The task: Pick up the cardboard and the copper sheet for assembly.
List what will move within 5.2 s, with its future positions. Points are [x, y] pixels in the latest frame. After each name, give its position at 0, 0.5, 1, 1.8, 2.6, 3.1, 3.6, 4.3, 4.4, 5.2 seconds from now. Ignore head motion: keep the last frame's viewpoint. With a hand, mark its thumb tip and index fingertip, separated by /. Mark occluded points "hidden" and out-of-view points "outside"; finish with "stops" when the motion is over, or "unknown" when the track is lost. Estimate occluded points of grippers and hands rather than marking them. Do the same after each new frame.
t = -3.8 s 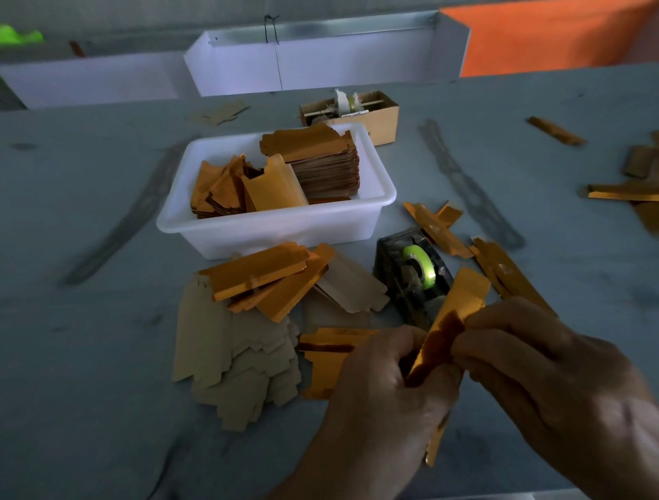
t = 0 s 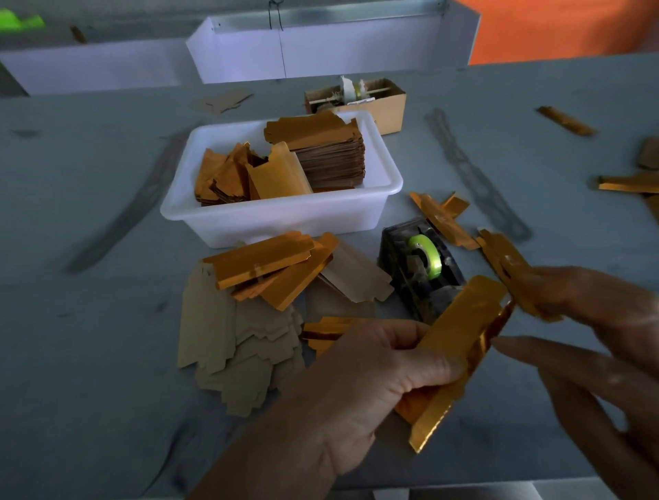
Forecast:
folded copper card sleeve: [455, 356] [460, 358] [461, 360] [444, 372] [526, 270] [536, 256] stops
copper-faced cardboard box blank: [324, 333] [324, 333] [324, 333] [324, 333] [324, 333] [378, 361] [368, 342] [401, 324] [402, 334] [415, 327]
left hand: [465, 366]/[474, 356] [478, 367]/[482, 351] [477, 375]/[466, 343] [476, 353]/[461, 344] [359, 307]/[378, 315] [358, 366]/[354, 321] [360, 329]/[343, 272] [417, 353]/[398, 324] [424, 358]/[399, 329] [430, 339]/[412, 325]

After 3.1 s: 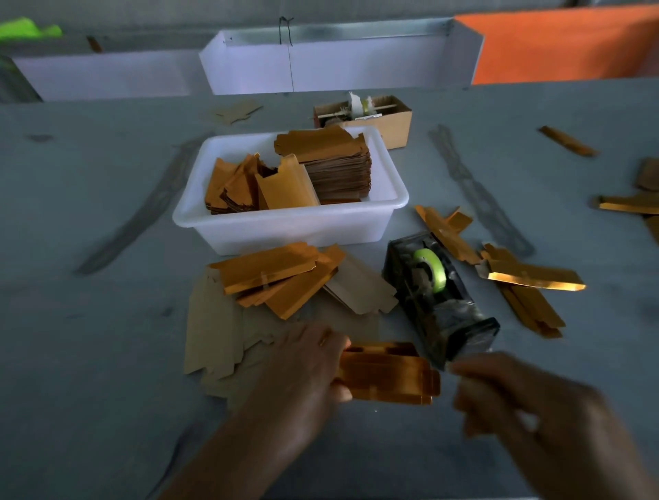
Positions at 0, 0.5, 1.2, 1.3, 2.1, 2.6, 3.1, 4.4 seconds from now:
copper-faced cardboard box blank: [383, 373] [377, 353] [409, 337] [410, 347] [422, 341] [427, 343] stops
left hand: [361, 377]/[359, 332] [366, 341]/[351, 284] [423, 366]/[403, 337] [430, 371]/[405, 342] [435, 352]/[418, 338] [424, 363]/[444, 339] [425, 364]/[450, 316] [411, 338]/[423, 319]
right hand: [465, 377]/[443, 368] [401, 380]/[397, 363] [408, 402]/[377, 381] [403, 406]/[372, 394] [436, 365]/[436, 352] [452, 376]/[440, 359] [463, 379]/[435, 354] [457, 369]/[454, 354]

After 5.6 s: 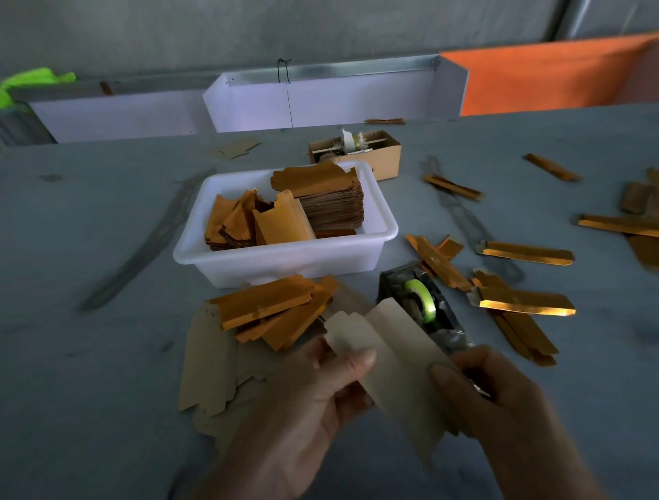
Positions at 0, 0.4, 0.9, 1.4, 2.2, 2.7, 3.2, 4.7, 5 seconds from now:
copper-faced cardboard box blank: [402, 373] [393, 383] [399, 378] [394, 370] [416, 405] [430, 414] [439, 410] [441, 371] [445, 373]
left hand: [384, 366]/[384, 333] [404, 369]/[395, 337] [412, 375]/[415, 361] [408, 368]/[414, 350] [391, 381]/[422, 387] [434, 394]/[434, 398] [430, 388]/[424, 401] [428, 359]/[439, 373] [430, 356]/[439, 378]
right hand: [428, 370]/[437, 378] [424, 386]/[425, 388] [403, 397]/[430, 385] [403, 380]/[409, 381] [407, 379]/[418, 351] [435, 378]/[419, 377] [435, 406]/[418, 371] [464, 333]/[450, 343] [470, 364]/[468, 376]

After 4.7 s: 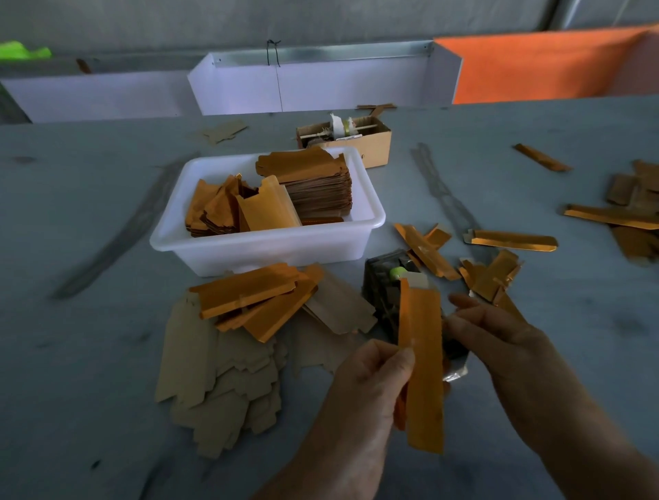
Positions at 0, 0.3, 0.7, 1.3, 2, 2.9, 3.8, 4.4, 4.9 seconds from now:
copper-faced cardboard box blank: [423, 361] [428, 363] [435, 355] [439, 362] [446, 391] [433, 384] [443, 387] [470, 344] [512, 291]
left hand: [411, 349]/[422, 362] [413, 346]/[421, 367] [425, 334]/[431, 351] [425, 347]/[430, 364] [444, 373]/[455, 379] [423, 370]/[429, 386] [426, 357]/[433, 378] [440, 389]/[427, 373] [310, 352]/[324, 319]
right hand: [448, 322]/[434, 332] [453, 353]/[451, 365] [444, 367]/[443, 374] [527, 418]/[469, 372] [442, 378]/[451, 338] [450, 376]/[491, 346] [434, 362]/[424, 355] [463, 341]/[449, 302] [504, 313]/[509, 286]

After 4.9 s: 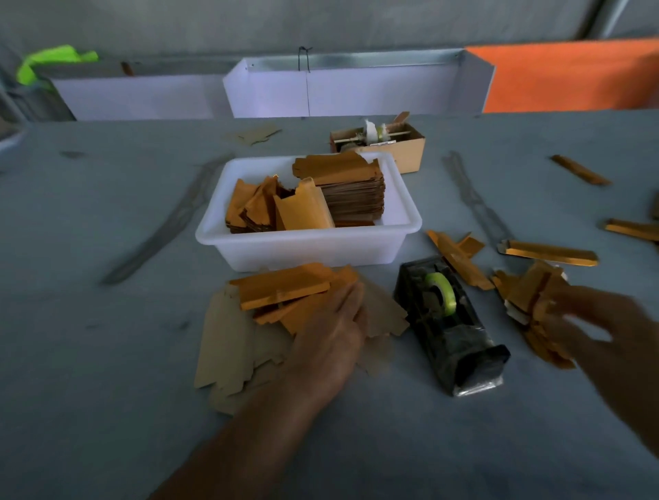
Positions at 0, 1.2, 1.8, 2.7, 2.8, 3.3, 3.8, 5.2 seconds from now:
grey cardboard blank with copper face: [378, 307] [405, 350] [391, 345] [448, 351] [441, 356] [426, 361] [458, 373] [472, 391]
small pile of folded copper sheets: [293, 293] [281, 307] [281, 307] [296, 304] [300, 313] stops
left hand: [341, 351]/[356, 320] [335, 344]/[348, 283] [358, 324]/[360, 324] [336, 336]/[337, 319] [397, 319]/[395, 353] [441, 373]/[447, 370] [428, 360]/[448, 396] [475, 383]/[486, 392]
right hand: [548, 324]/[553, 298] [445, 377]/[440, 363] [487, 341]/[453, 296] [470, 349]/[461, 363] [464, 353]/[462, 375] [460, 382]/[450, 377] [456, 372]/[478, 352] [499, 358]/[469, 347]

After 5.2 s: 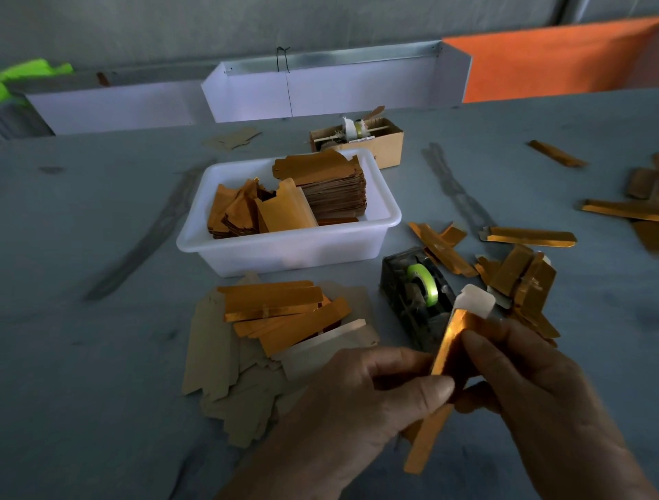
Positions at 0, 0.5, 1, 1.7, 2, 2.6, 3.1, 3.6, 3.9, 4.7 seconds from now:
grey cardboard blank with copper face: [449, 376] [449, 394] [448, 395] [435, 398] [412, 381] [414, 347] [433, 347] [448, 374] [442, 357] [473, 355]
left hand: [449, 369]/[462, 377] [442, 373]/[451, 387] [459, 371]/[447, 383] [446, 380]/[431, 401] [414, 365]/[411, 385] [404, 338]/[413, 360] [422, 337]/[429, 369] [437, 361]/[451, 379] [434, 342]/[446, 367] [462, 349]/[480, 372]
right hand: [472, 343]/[445, 334] [473, 359]/[455, 349] [438, 375]/[430, 349] [435, 380]/[427, 345] [434, 370]/[432, 334] [445, 325]/[446, 334] [483, 341]/[483, 354] [473, 372]/[471, 380] [465, 385]/[465, 394] [471, 376]/[472, 387]

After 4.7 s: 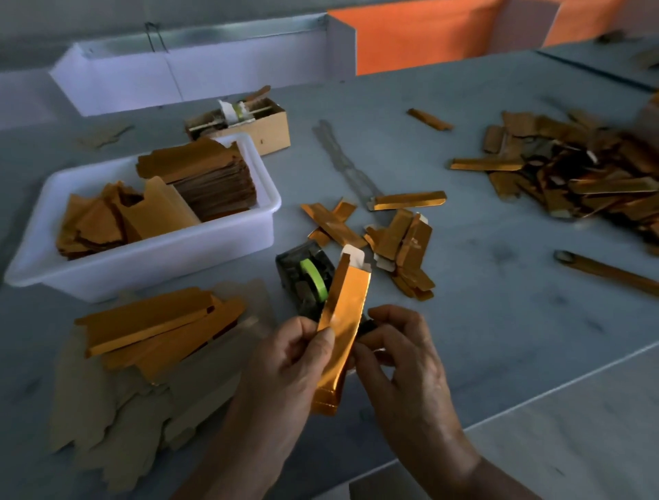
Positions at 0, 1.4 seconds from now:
grey cardboard blank with copper face: [341, 328] [339, 347]
left hand: [333, 324]/[346, 343] [343, 334]/[356, 348]
right hand: [352, 345]/[351, 356] [333, 332]/[346, 303]

